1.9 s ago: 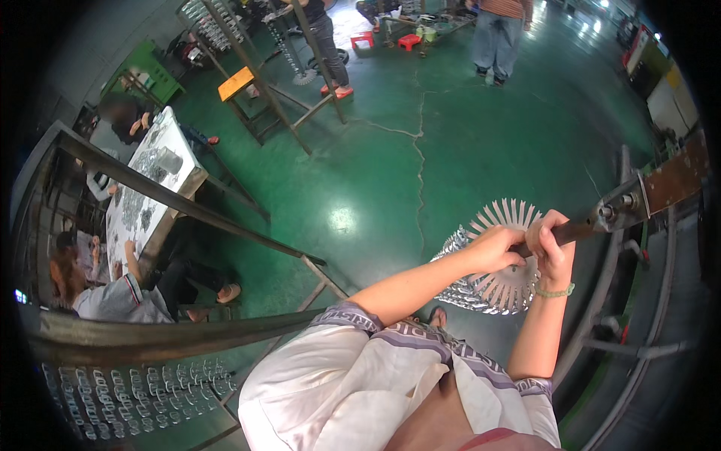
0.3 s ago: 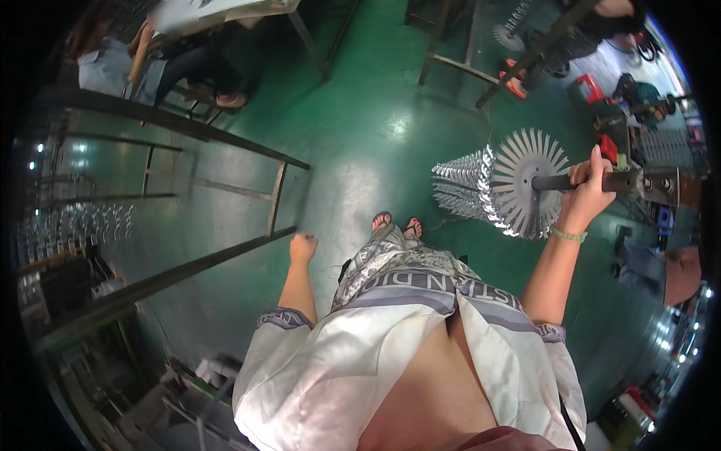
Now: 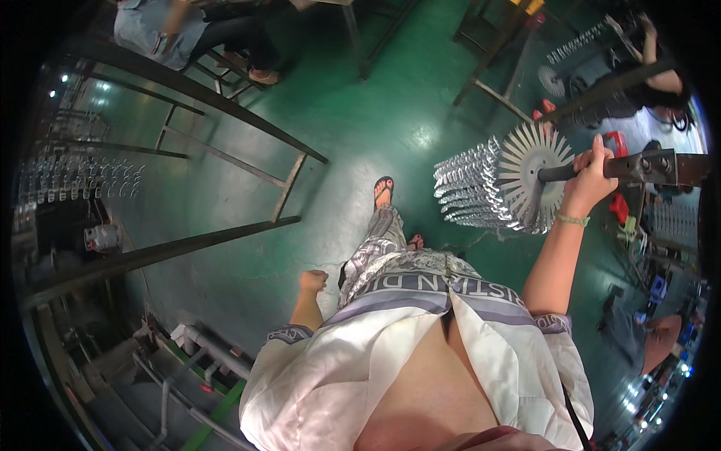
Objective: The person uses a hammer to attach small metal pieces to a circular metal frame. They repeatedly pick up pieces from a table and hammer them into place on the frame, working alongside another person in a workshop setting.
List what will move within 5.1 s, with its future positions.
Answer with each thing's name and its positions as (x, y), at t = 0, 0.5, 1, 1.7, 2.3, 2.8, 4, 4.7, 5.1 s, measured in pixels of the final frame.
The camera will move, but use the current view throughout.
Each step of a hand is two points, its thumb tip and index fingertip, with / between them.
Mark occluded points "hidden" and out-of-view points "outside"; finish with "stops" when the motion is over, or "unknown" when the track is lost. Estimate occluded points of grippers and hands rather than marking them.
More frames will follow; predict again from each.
spoked metal rack with hooked pole: (541, 175) (478, 71) outside outside outside outside outside outside outside
stool with yellow wooden seat: (530, 5) (530, 5) (530, 5) (530, 5) (530, 5) (530, 5) (502, 28) (485, 44) outside
left hand: (326, 275)/(324, 274) (323, 182)/(321, 182) (341, 117)/(339, 116) outside outside outside unknown
right hand: (597, 137)/(592, 158) (524, 29)/(524, 47) outside outside outside outside (502, 49)/(497, 51) (477, 62)/(471, 64) (521, 18)/(528, 30)

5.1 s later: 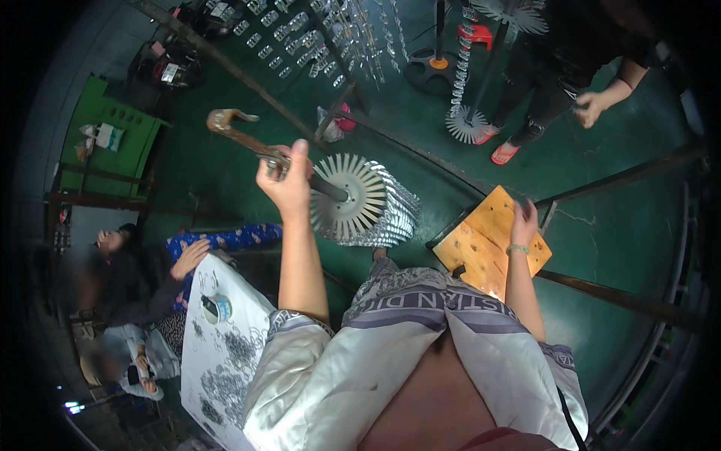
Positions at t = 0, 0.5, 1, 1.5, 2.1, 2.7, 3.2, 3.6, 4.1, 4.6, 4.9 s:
spoked metal rack with hooked pole: (344, 196) (318, 155) (341, 152) (354, 156) (344, 156) (336, 156) (331, 154) (325, 144) (332, 136) (324, 137) (322, 140)
string of shiny metal buckles: hidden hidden hidden hidden hidden hidden (265, 8) (295, 116) (342, 179) (353, 190) (352, 196)
left hand: (302, 142)/(292, 154) (374, 132)/(368, 123) (420, 140)/(411, 125) (362, 127)/(355, 88) unknown
right hand: (515, 209)/(529, 204) (325, 139)/(348, 104) (392, 101)/(388, 113) (417, 104)/(421, 102) (425, 97)/(422, 105) (415, 95)/(413, 104) (412, 90)/(409, 101) (405, 75)/(407, 89) (429, 62)/(421, 78) (406, 58)/(405, 73) (405, 58)/(403, 73)

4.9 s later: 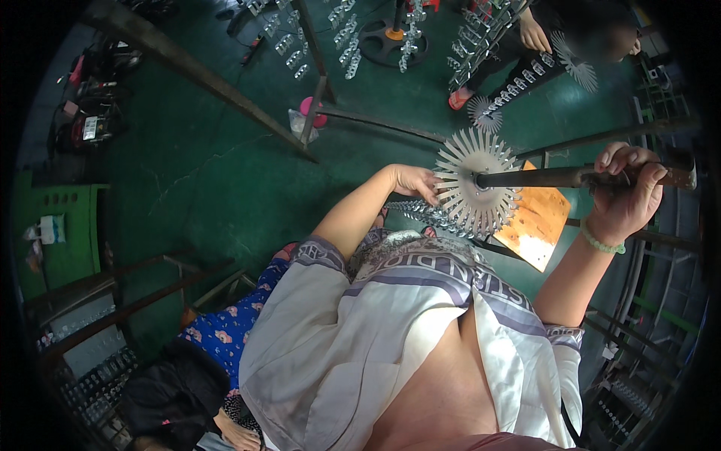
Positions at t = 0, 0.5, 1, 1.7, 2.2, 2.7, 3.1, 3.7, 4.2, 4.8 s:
spoked metal rack with hooked pole: (480, 180) (480, 185) (498, 201) (502, 201) (495, 225) (492, 203) (493, 214) (510, 233) (539, 241) (550, 238)
left hand: (434, 202)/(452, 192) (423, 195)/(430, 188) unknown
right hand: (659, 175)/(631, 158) (651, 166)/(627, 161) (637, 160)/(613, 161) (637, 160)/(615, 159) (647, 172)/(623, 169) (638, 150)/(619, 149) (641, 162)/(618, 159) (621, 186)/(605, 187) (618, 185)/(603, 182) (613, 180)/(598, 182)

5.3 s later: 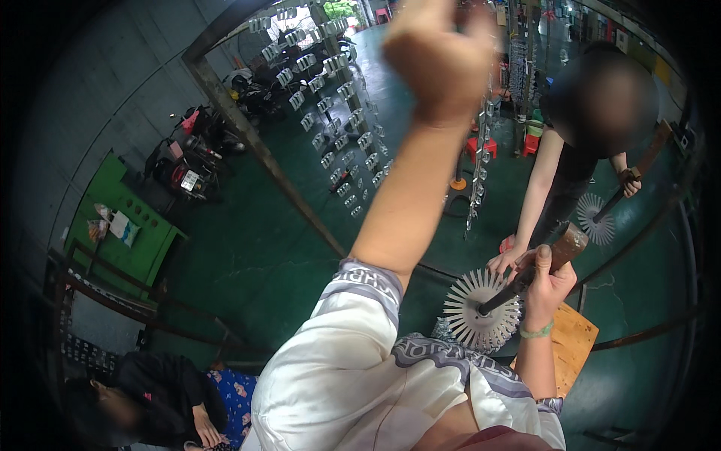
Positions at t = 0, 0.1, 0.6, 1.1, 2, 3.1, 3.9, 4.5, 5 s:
spoked metal rack with hooked pole: (483, 309) (478, 311) (478, 310) (476, 309) (478, 310) (481, 313) (469, 309) (459, 298) (459, 294)
string of shiny metal buckles: hidden hidden (371, 155) (367, 148) (366, 150) (369, 149) (345, 157) (387, 206) (434, 320)
left hand: outside outside outside outside outside/(281, 2) outside (285, 9)/(278, 8) (369, 154)/(371, 148) (429, 307)/(436, 304)
right hand: (541, 245)/(532, 251) (538, 246)/(529, 253) (537, 248)/(529, 245) (534, 244)/(526, 249) (531, 243)/(525, 251) (528, 245)/(522, 255) (534, 239)/(525, 248) (547, 229)/(537, 238) (562, 228)/(547, 234)

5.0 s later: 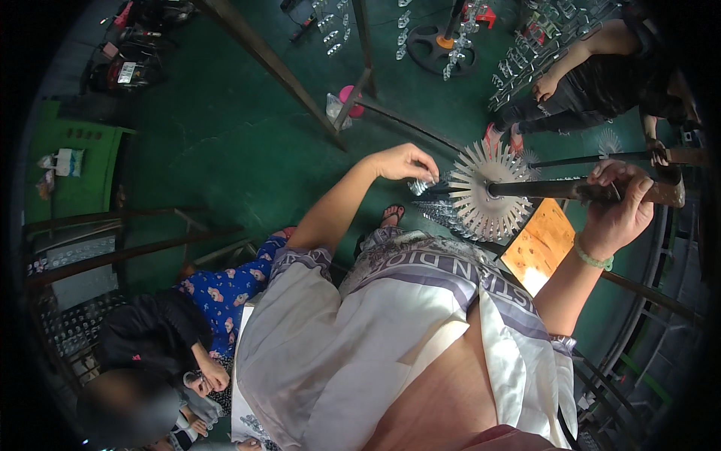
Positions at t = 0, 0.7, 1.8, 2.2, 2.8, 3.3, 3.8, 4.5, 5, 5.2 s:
string of shiny metal buckles: (420, 186) (434, 203) (440, 205) (442, 203) (442, 203) (442, 206) (436, 201) (433, 202) (435, 205) (435, 208)
left hand: (429, 180)/(436, 177) (441, 200)/(448, 199) (442, 202)/(449, 197) (441, 199)/(447, 195) (441, 201)/(447, 196) (437, 203)/(445, 197) (431, 194)/(440, 190) (434, 191)/(442, 187) stops
right hand: (643, 181)/(621, 171) (653, 201)/(624, 184) (645, 199)/(620, 186) (647, 202)/(621, 188) (651, 203)/(625, 189) (650, 205)/(625, 191) (643, 200)/(619, 188) stops

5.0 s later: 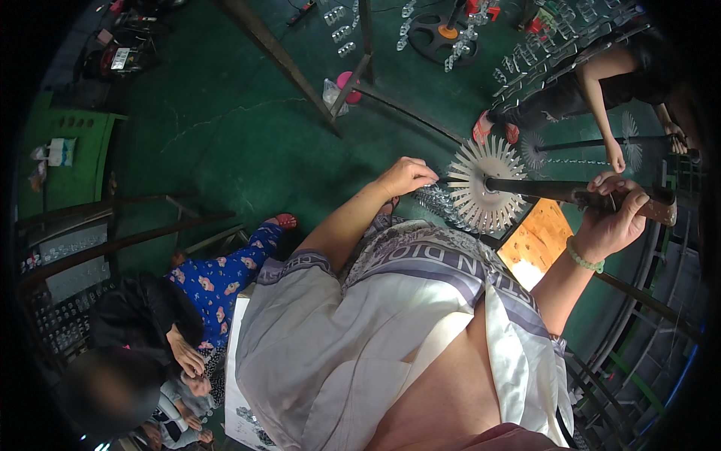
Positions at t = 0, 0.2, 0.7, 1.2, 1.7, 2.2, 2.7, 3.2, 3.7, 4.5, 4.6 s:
string of shiny metal buckles: (429, 194) (430, 197) (424, 195) (414, 154) (425, 129) (456, 121) (469, 107) (459, 109) (460, 116) (456, 119) (456, 121)
left hand: (431, 181)/(436, 178) (433, 183)/(437, 180) (429, 173)/(434, 169) (419, 142)/(425, 135) (430, 113)/(436, 104) (468, 96)/(474, 88) (479, 83)/(485, 74) (470, 85)/(474, 76) (468, 98)/(472, 90) (466, 103)/(470, 94) (465, 104)/(471, 94)
right hand: (642, 199)/(618, 185) (643, 199)/(617, 186) (640, 204)/(617, 189) (608, 198)/(591, 191) (586, 189)/(571, 189) (573, 192)/(559, 192) (565, 197)/(552, 203) (559, 215)/(545, 215) (558, 226)/(544, 224) (557, 231)/(544, 227) (557, 232)/(542, 228)

